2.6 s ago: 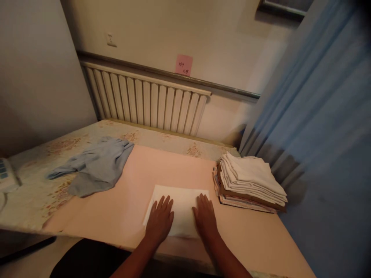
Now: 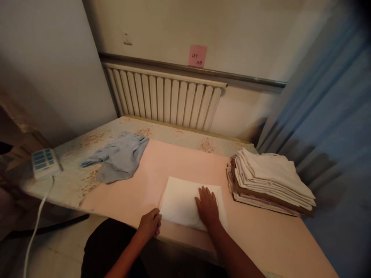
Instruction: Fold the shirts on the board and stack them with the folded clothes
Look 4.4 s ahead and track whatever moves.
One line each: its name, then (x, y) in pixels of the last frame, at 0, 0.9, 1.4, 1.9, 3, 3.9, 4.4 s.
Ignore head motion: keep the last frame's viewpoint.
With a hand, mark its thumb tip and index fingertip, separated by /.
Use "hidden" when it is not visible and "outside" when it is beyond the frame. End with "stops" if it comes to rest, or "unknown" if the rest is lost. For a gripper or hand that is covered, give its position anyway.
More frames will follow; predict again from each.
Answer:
left hand: (161, 215)/(158, 220) (158, 214)/(157, 219) (158, 214)/(158, 220) (158, 214)/(157, 220) (189, 192)/(191, 182) (181, 190)/(180, 180) (181, 190)/(180, 180)
right hand: (198, 198)/(199, 189) (198, 197)/(199, 189) (198, 198)/(199, 189) (198, 198)/(199, 189) (199, 196)/(200, 187) (206, 196)/(209, 189) (206, 196)/(209, 189)

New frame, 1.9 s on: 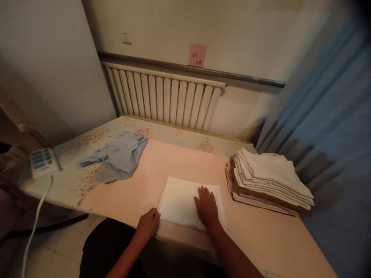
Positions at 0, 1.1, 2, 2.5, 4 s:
left hand: (157, 214)/(156, 220) (189, 192)/(190, 182) (180, 190)/(179, 180) stops
right hand: (197, 198)/(199, 189) (199, 195)/(199, 187) (205, 196)/(208, 188) (206, 195)/(208, 189) (186, 214)/(189, 199)

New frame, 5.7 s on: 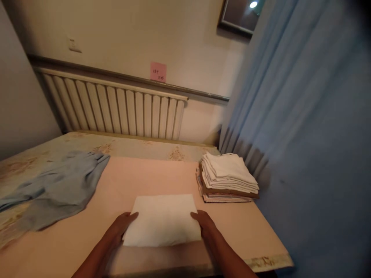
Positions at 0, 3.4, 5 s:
white folded shirt: (164, 219) (229, 169) (229, 169)
left hand: (141, 212)/(138, 218) (94, 232)/(96, 223) unknown
right hand: (190, 214)/(190, 217) (213, 184)/(210, 179) unknown

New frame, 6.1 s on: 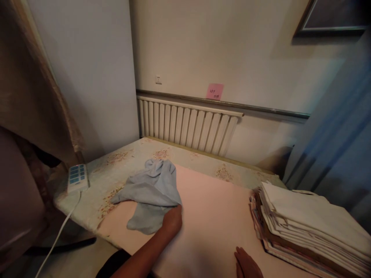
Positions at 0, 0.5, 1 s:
light blue shirt: (152, 194) (178, 225) (185, 231)
left hand: (178, 215)/(181, 213) outside/(226, 277) (151, 224)/(150, 215)

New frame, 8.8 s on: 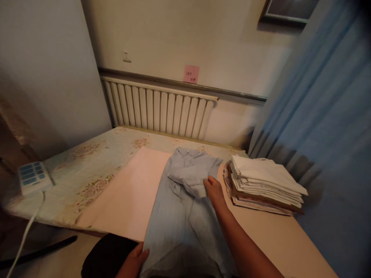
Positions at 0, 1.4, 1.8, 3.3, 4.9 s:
light blue shirt: (185, 210) (187, 206) (188, 206) (189, 201) (186, 183)
left hand: (152, 246)/(157, 242) (178, 238)/(180, 238) (175, 230)/(177, 235) (149, 226)/(150, 220) (162, 194)/(164, 188)
right hand: (206, 180)/(207, 185) (216, 204)/(215, 208) (216, 204)/(216, 208) (218, 199)/(217, 202) (173, 148)/(176, 148)

